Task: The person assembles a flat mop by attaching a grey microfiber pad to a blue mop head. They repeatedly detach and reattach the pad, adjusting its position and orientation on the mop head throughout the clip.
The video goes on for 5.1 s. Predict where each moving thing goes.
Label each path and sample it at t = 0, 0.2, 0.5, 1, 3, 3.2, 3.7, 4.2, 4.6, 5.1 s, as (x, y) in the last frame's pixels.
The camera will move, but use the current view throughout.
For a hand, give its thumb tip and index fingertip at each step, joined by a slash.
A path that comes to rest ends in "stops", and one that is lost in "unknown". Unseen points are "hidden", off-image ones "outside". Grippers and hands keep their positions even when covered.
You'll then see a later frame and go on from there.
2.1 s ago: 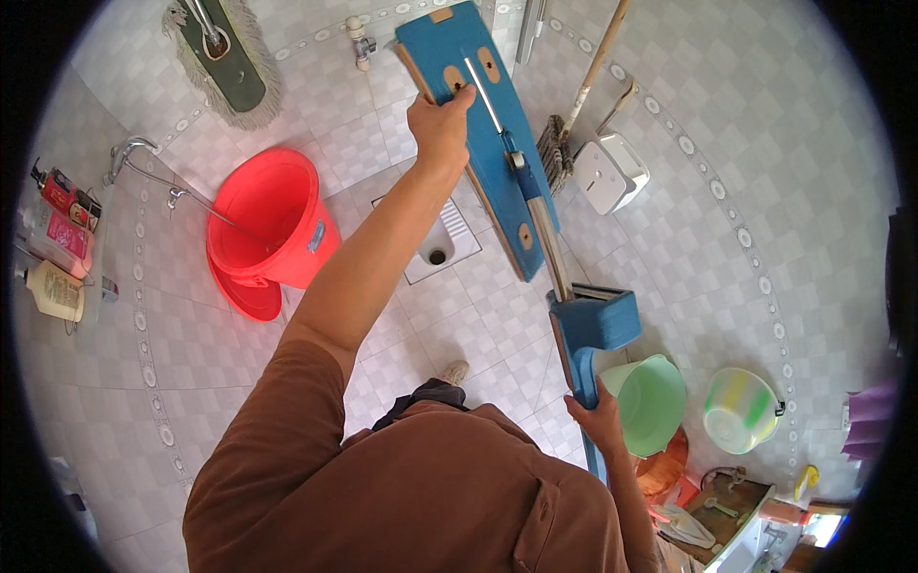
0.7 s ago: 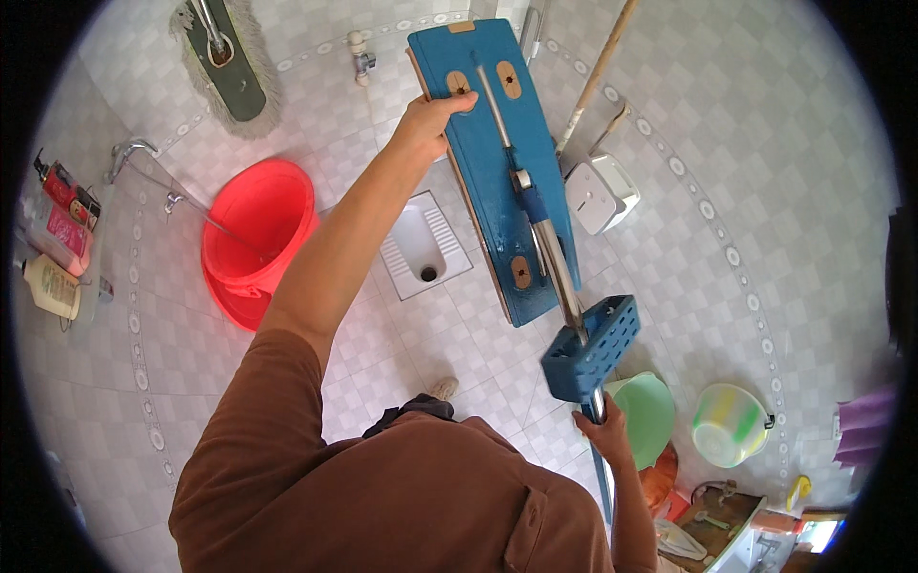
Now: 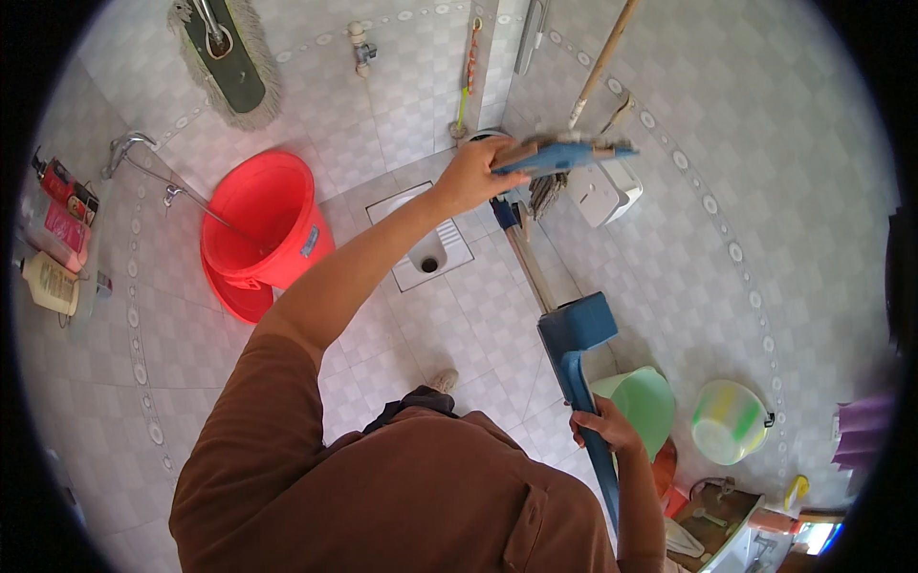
blue flat mop with grey pad: (528, 265) (524, 276) (526, 285) (509, 282) (479, 285) (482, 286) (490, 248) (508, 287) (512, 298) (525, 284)
left hand: (525, 181)/(523, 159) (522, 225)/(542, 201) (509, 242)/(546, 227) (499, 208)/(493, 184) (406, 114)/(404, 98) (454, 117)/(460, 100) (531, 284)/(544, 273) (516, 289)/(528, 273) (475, 257)/(472, 256) (483, 236)/(479, 229)
right hand: (573, 416)/(573, 413) (569, 416)/(572, 416) (562, 416)/(565, 417) (547, 425)/(552, 418) (550, 441)/(554, 426) (546, 441)/(549, 429) (538, 421)/(538, 411) (540, 415)/(558, 401) (544, 412)/(566, 394) (542, 396)/(565, 378)

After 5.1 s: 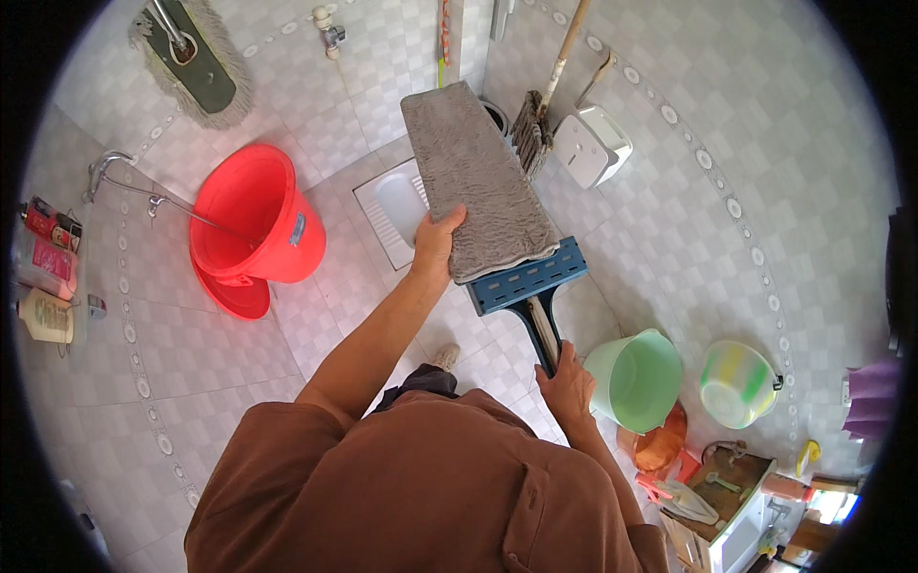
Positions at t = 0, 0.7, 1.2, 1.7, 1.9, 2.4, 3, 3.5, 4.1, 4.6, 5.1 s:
blue flat mop with grey pad: (511, 252) (511, 242) (492, 252) (479, 257) (478, 254) (481, 234) (494, 227) (478, 255) (494, 244) (487, 245) (506, 249)
left hand: (462, 206)/(459, 199) (464, 196)/(462, 190) (440, 218)/(453, 222) (377, 234)/(390, 245) (367, 246)/(375, 248) (431, 129)/(415, 153) (430, 124)/(421, 108) (447, 210)/(447, 175) (427, 204)/(459, 179) (441, 174)/(430, 172) (434, 236)/(474, 212)
right hand: (539, 368)/(562, 347) (538, 365)/(560, 340) (531, 368)/(552, 342) (549, 378)/(567, 348) (555, 376)/(571, 346) (563, 376)/(575, 345) (547, 377)/(559, 351) (545, 388)/(551, 363) (540, 379)/(542, 361) (543, 385)/(542, 369) (544, 383)/(554, 361)

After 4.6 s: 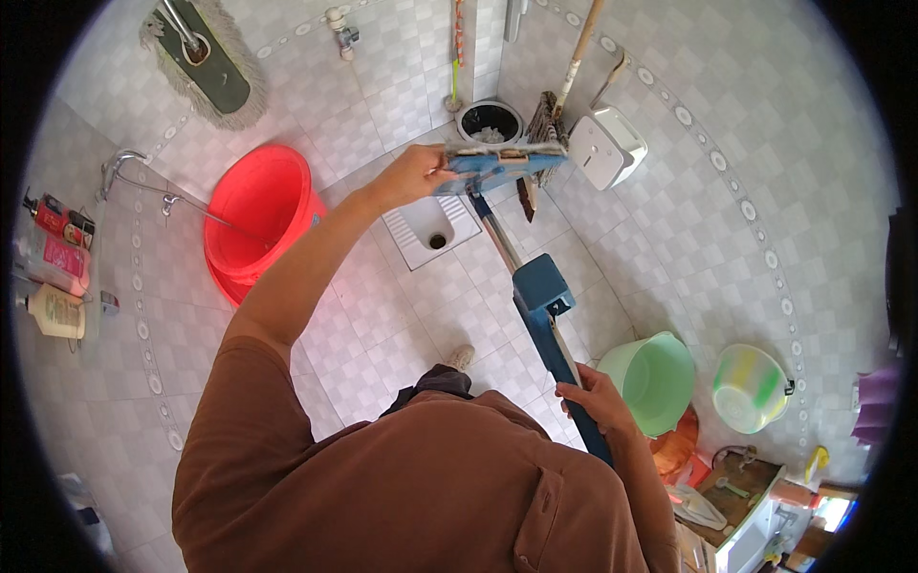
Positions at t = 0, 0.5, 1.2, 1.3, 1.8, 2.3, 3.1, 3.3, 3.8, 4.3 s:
blue flat mop with grey pad: (503, 246) (522, 251) (516, 243) (511, 242) (522, 235) (536, 234) (541, 239) (541, 233) (537, 234) (538, 243)
left hand: (458, 175)/(446, 173) (451, 237)/(491, 213) (461, 201)/(479, 211) (453, 202)/(479, 212) (443, 202)/(473, 216) (466, 210)/(452, 193) (484, 185)/(475, 186) (487, 182)/(476, 185) (472, 169)/(459, 174) (457, 163)/(445, 165)
right hand: (557, 388)/(557, 372) (558, 386)/(569, 364) (544, 382)/(568, 355) (543, 383)/(566, 355) (566, 379)/(589, 350) (586, 372)/(608, 341) (565, 375)/(588, 339) (565, 373)/(589, 335) (566, 378)/(588, 338) (580, 386)/(599, 348)

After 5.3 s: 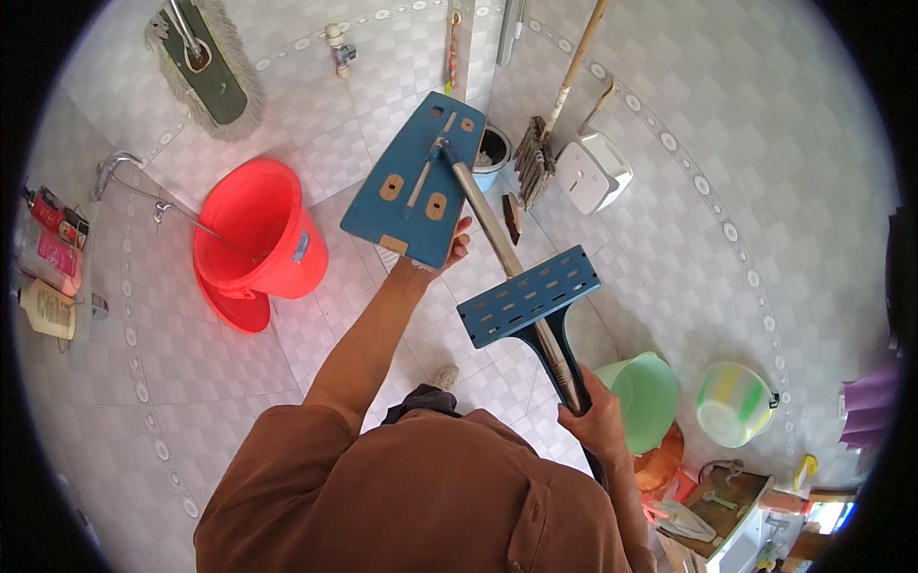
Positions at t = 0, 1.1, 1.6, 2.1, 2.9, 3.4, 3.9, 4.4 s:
blue flat mop with grey pad: (495, 233) (534, 243) (542, 249) (499, 259) (476, 294) (501, 267) (501, 272) (508, 277)
left hand: (432, 210)/(455, 209) (402, 192)/(411, 188) (367, 189)/(365, 163) (457, 194)/(445, 117) (474, 185)/(471, 167) (401, 94)/(396, 90) (444, 131)/(438, 118) (462, 274)/(461, 250)
right hand: (564, 405)/(578, 363) (596, 415)/(615, 369) (629, 426)/(645, 386) (610, 411)/(624, 374) (580, 417)/(587, 386) (574, 424)/(592, 396) (565, 432)/(589, 413) (567, 408)/(586, 389)

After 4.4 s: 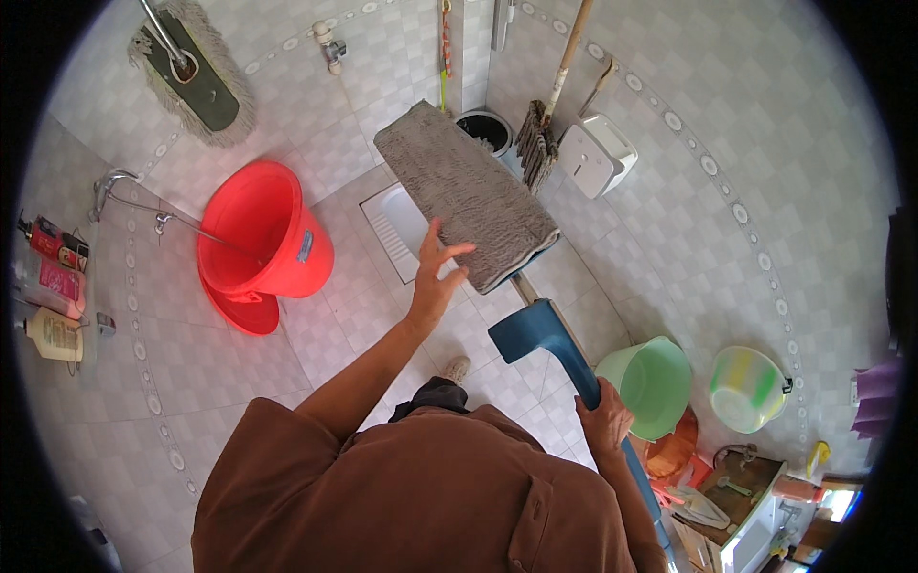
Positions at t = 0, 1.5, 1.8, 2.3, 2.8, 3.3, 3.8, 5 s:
blue flat mop with grey pad: (514, 269) (483, 235) (468, 219) (474, 233) (487, 232) (495, 232) (500, 240) (529, 249)
left hand: (466, 269)/(464, 245) (438, 159)/(449, 159) (430, 147)/(444, 146) (450, 150)/(457, 153) (456, 148)/(459, 149) (471, 148)/(457, 144) (472, 151)/(473, 146) (526, 169)/(501, 164)
right hand: (579, 400)/(598, 380) (538, 347)/(553, 354) (523, 347)/(546, 354) (552, 361)/(572, 323) (577, 373)/(592, 344) (578, 383)/(601, 354) (577, 398)/(587, 376) (597, 401)/(594, 396)

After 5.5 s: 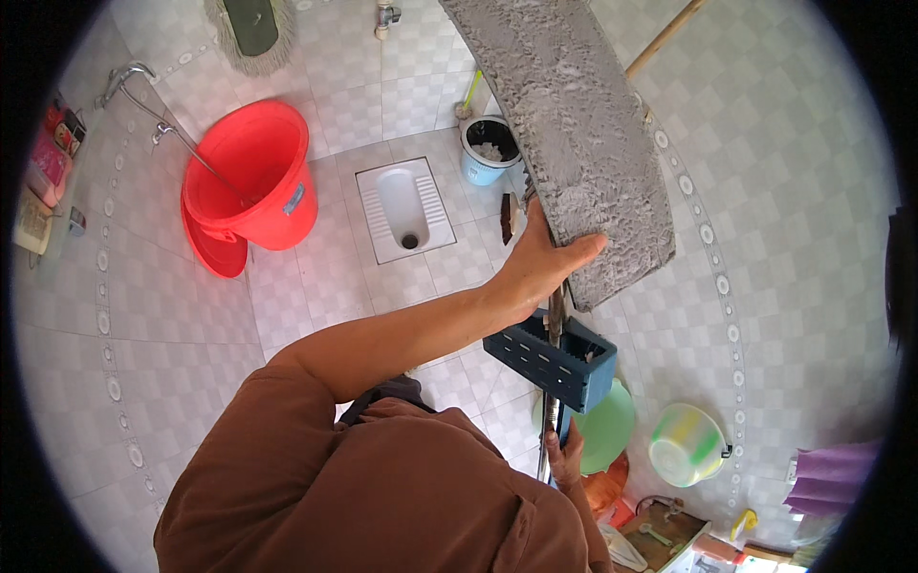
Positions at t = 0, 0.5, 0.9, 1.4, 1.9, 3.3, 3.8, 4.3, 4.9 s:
blue flat mop with grey pad: (565, 279) (570, 285) (577, 284) (579, 288) (569, 266) (564, 257) (560, 252) (562, 245) (562, 253)
left hand: (603, 239)/(568, 195) (610, 231)/(577, 181) (619, 234)/(581, 182) (627, 239)/(591, 186) (617, 199)/(575, 153) (615, 206)/(593, 169) (608, 180)/(594, 156) (606, 202)/(588, 174) (584, 188)/(576, 184)
right hand: (548, 432)/(551, 422) (525, 434)/(547, 429) (529, 428)/(548, 423) (522, 441)/(535, 422) (536, 435)/(555, 423) (531, 440)/(544, 432) (537, 460)/(541, 447) (535, 429)/(559, 421) (548, 452)/(570, 431)

